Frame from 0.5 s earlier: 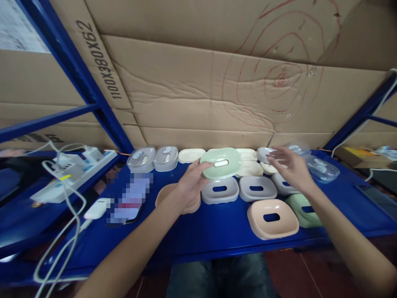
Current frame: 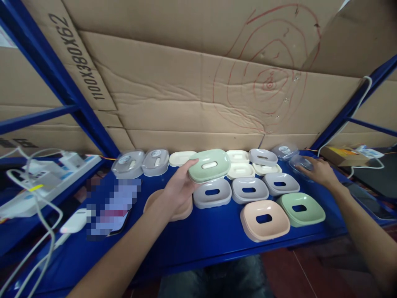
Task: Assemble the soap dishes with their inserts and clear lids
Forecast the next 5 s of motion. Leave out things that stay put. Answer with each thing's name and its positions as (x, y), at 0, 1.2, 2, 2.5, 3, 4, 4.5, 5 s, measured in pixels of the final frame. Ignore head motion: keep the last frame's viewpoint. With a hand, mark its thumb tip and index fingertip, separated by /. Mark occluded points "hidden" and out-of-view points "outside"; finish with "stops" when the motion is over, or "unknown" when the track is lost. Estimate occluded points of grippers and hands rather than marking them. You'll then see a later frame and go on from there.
green soap dish: (209, 166) (215, 172) (217, 173) (217, 177) (218, 176) (223, 172) (215, 165) (214, 165)
clear lid with sticker: (304, 165) (205, 169) (210, 170) (210, 175) (211, 174) (216, 175) (202, 166) (199, 166)
right hand: (296, 165)/(303, 157) (215, 189)/(205, 161) (217, 190)/(206, 166) (218, 196)/(206, 172) (223, 176)/(220, 155) (237, 147)/(231, 156) (206, 185)/(211, 150) (206, 182)/(209, 153)

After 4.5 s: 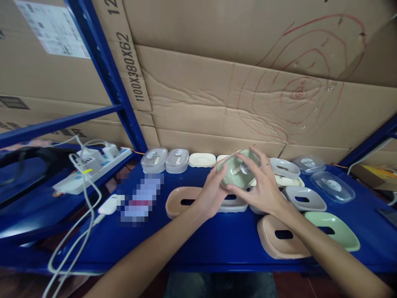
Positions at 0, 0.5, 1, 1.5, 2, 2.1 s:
left hand: (228, 161)/(236, 156) (221, 159)/(236, 156) (225, 161)/(238, 159) (243, 176)/(238, 165) (241, 173)/(236, 165) (241, 173)/(236, 165)
right hand: (228, 189)/(236, 155) (228, 186)/(235, 157) (227, 187)/(235, 156) (250, 168)/(252, 150) (252, 166)/(253, 157) (253, 166)/(253, 157)

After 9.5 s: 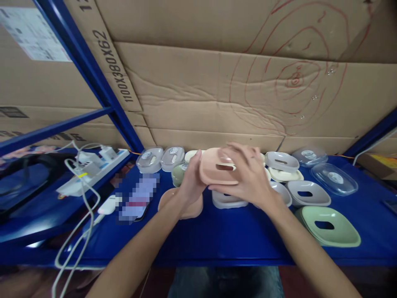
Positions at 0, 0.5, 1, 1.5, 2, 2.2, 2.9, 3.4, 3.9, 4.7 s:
pink soap dish: (222, 167) (200, 158) (203, 160) (201, 161) (186, 147) (190, 149) (208, 158) (207, 157) (221, 171) (216, 172)
white drain insert: (223, 174) (223, 174) (221, 175) (219, 177) (218, 164) (214, 168) (213, 173) (223, 163) (221, 171) (217, 172)
left hand: (208, 150)/(223, 157) (202, 152)/(206, 151) (204, 156)/(198, 153) (197, 155)/(195, 152) (174, 143)/(182, 138) (176, 144)/(187, 140) (202, 156)/(206, 153) (206, 160)/(205, 154) (215, 170)/(213, 155) (212, 163)/(208, 164)
right hand: (214, 186)/(220, 153) (217, 172)/(220, 161) (218, 189)/(217, 184) (221, 185)/(219, 185) (215, 177)/(213, 178) (215, 181)/(210, 183) (216, 177)/(212, 177) (235, 157)/(237, 146) (240, 153)/(233, 156) (225, 160)/(224, 158)

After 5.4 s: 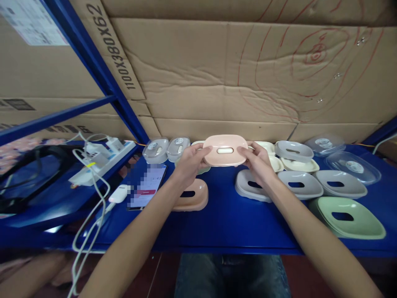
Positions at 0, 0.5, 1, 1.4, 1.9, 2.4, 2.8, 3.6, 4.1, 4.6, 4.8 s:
pink soap dish: (225, 151) (233, 157) (227, 165) stops
white drain insert: (225, 151) (233, 157) (228, 164) (229, 165) (231, 163) (231, 163) (231, 163) hidden hidden hidden hidden
clear lid with sticker: (354, 167) (354, 167) (354, 167) (354, 167) (354, 167) (348, 163) (353, 160) (228, 159) stops
left hand: (216, 147)/(216, 149) (208, 159)/(208, 152) (207, 165)/(211, 160) (217, 171)/(217, 159) (219, 173)/(222, 171) (219, 173)/(222, 167) (220, 173)/(223, 167) (219, 172)/(214, 156) stops
right hand: (236, 147)/(238, 146) (242, 150)/(243, 151) (237, 158)/(243, 160) (238, 159)/(244, 158) (279, 142)/(281, 140) (335, 164)/(356, 163) (337, 161)/(366, 156) (230, 170)/(223, 155) (232, 170)/(226, 155) (230, 170)/(227, 160) (230, 170)/(227, 161)

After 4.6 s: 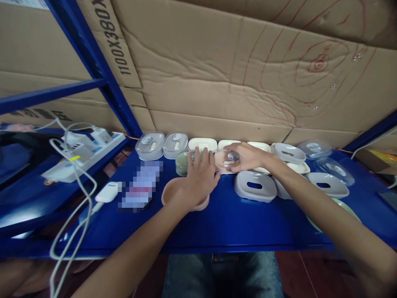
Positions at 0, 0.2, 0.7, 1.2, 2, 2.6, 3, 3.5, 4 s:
gray soap dish: (255, 186) (255, 186) (255, 186) (255, 186) (255, 186) (251, 183) (248, 172) (224, 149) (228, 150)
white drain insert: (279, 165) (279, 165) (279, 165) (279, 165) (279, 165) (279, 165) (268, 165) (261, 164) (245, 166)
left hand: (217, 170)/(212, 153) (218, 171)/(212, 152) (218, 171)/(214, 153) (221, 173)/(225, 156) (218, 171)/(217, 154) (225, 174)/(227, 153) (237, 166)/(229, 145) (215, 146)/(208, 138) (218, 151)/(214, 144)
right hand: (230, 169)/(228, 159) (230, 169)/(228, 160) (230, 170)/(226, 161) (225, 172)/(220, 152) (233, 163)/(229, 159) (253, 200)/(244, 169) (244, 192)/(244, 155) (255, 176)/(256, 171) (245, 178)/(239, 175)

